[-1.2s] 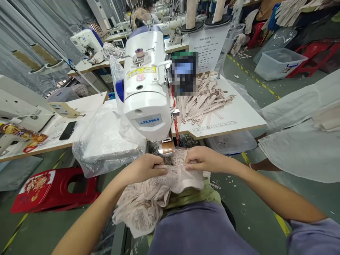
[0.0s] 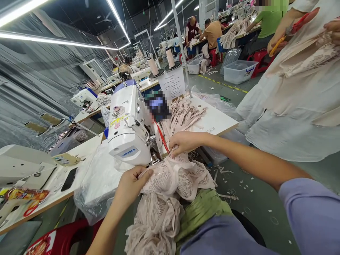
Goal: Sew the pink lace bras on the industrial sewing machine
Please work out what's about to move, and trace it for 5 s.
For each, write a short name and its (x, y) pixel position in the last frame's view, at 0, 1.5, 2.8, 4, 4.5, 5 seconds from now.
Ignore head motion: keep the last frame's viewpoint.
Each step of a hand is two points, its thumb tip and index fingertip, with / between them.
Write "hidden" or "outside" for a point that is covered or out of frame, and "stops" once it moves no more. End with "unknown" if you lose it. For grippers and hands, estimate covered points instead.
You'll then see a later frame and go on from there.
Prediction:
pink lace bra: (178, 177) (189, 158) (183, 194) (181, 200) (175, 179) (173, 180)
left hand: (152, 170)/(147, 179) (175, 143)/(168, 150) (157, 189)/(149, 195) (172, 188)/(165, 198) (159, 177)/(152, 185) (159, 180)/(152, 190)
right hand: (172, 158)/(175, 154) (192, 123)/(187, 128) (188, 180)/(188, 182) (175, 190)/(181, 190) unknown

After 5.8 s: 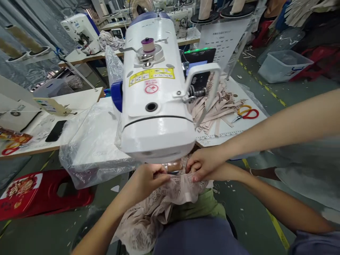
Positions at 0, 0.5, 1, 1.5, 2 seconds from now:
pink lace bra: (180, 188) outside hidden hidden hidden
left hand: (170, 175)/(163, 181) (177, 189)/(175, 191) (191, 189)/(190, 177) (176, 169)/(179, 168) (182, 183)/(184, 176)

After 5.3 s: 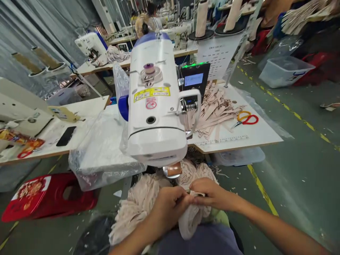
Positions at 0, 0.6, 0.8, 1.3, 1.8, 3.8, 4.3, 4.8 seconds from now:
pink lace bra: (191, 212) (181, 191) (182, 193) (176, 192) (184, 186) (178, 195) (177, 186) (186, 175)
right hand: (191, 205)/(195, 206) (178, 164)/(186, 173) (177, 165)/(183, 172) (190, 201)/(176, 190) (200, 183)/(204, 192) (178, 165)/(187, 166) (193, 170)/(183, 167) (205, 156)/(202, 155)

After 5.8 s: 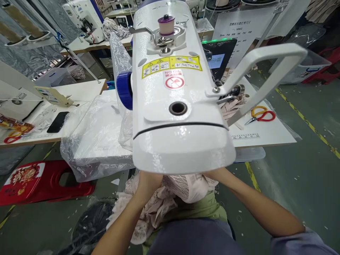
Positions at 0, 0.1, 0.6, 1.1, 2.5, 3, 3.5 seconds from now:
pink lace bra: (187, 186) (186, 187) (192, 183) (185, 177) (216, 181) stops
left hand: (170, 159)/(165, 154) (167, 159)/(163, 154) (156, 166)/(153, 164) (194, 195)/(175, 177) unknown
right hand: (179, 162)/(197, 166) (180, 161)/(198, 164) (184, 162)/(193, 170) (195, 166)/(199, 173) unknown

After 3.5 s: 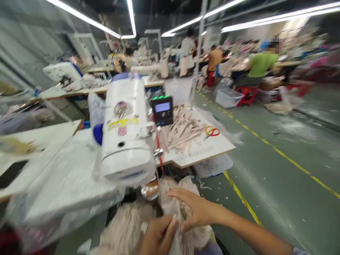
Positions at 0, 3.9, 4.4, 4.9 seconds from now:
pink lace bra: (174, 216) (158, 213) (157, 210) (166, 199)
right hand: (182, 241)/(176, 220) (159, 184)/(168, 188) (168, 184)/(161, 180) (181, 186)/(171, 181)

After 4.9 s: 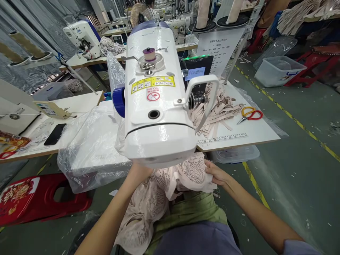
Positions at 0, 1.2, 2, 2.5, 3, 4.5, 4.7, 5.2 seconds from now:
pink lace bra: (183, 177) (178, 189) (182, 182) (181, 178) (198, 177) (198, 170) (198, 170) hidden
pink lace bra: hidden hidden hidden hidden hidden (205, 218) (192, 212) (181, 195)
left hand: (160, 157)/(154, 161) (164, 164)/(164, 159) (170, 195)/(157, 176) (173, 192)/(172, 176) (184, 194)/(185, 180) (192, 197)/(183, 206) (195, 199)/(188, 212) (164, 169)/(160, 168)
right hand: (201, 169)/(188, 161) (175, 164)/(194, 166) (192, 167)/(202, 175) (196, 172)/(198, 179) (220, 167)/(222, 164) unknown

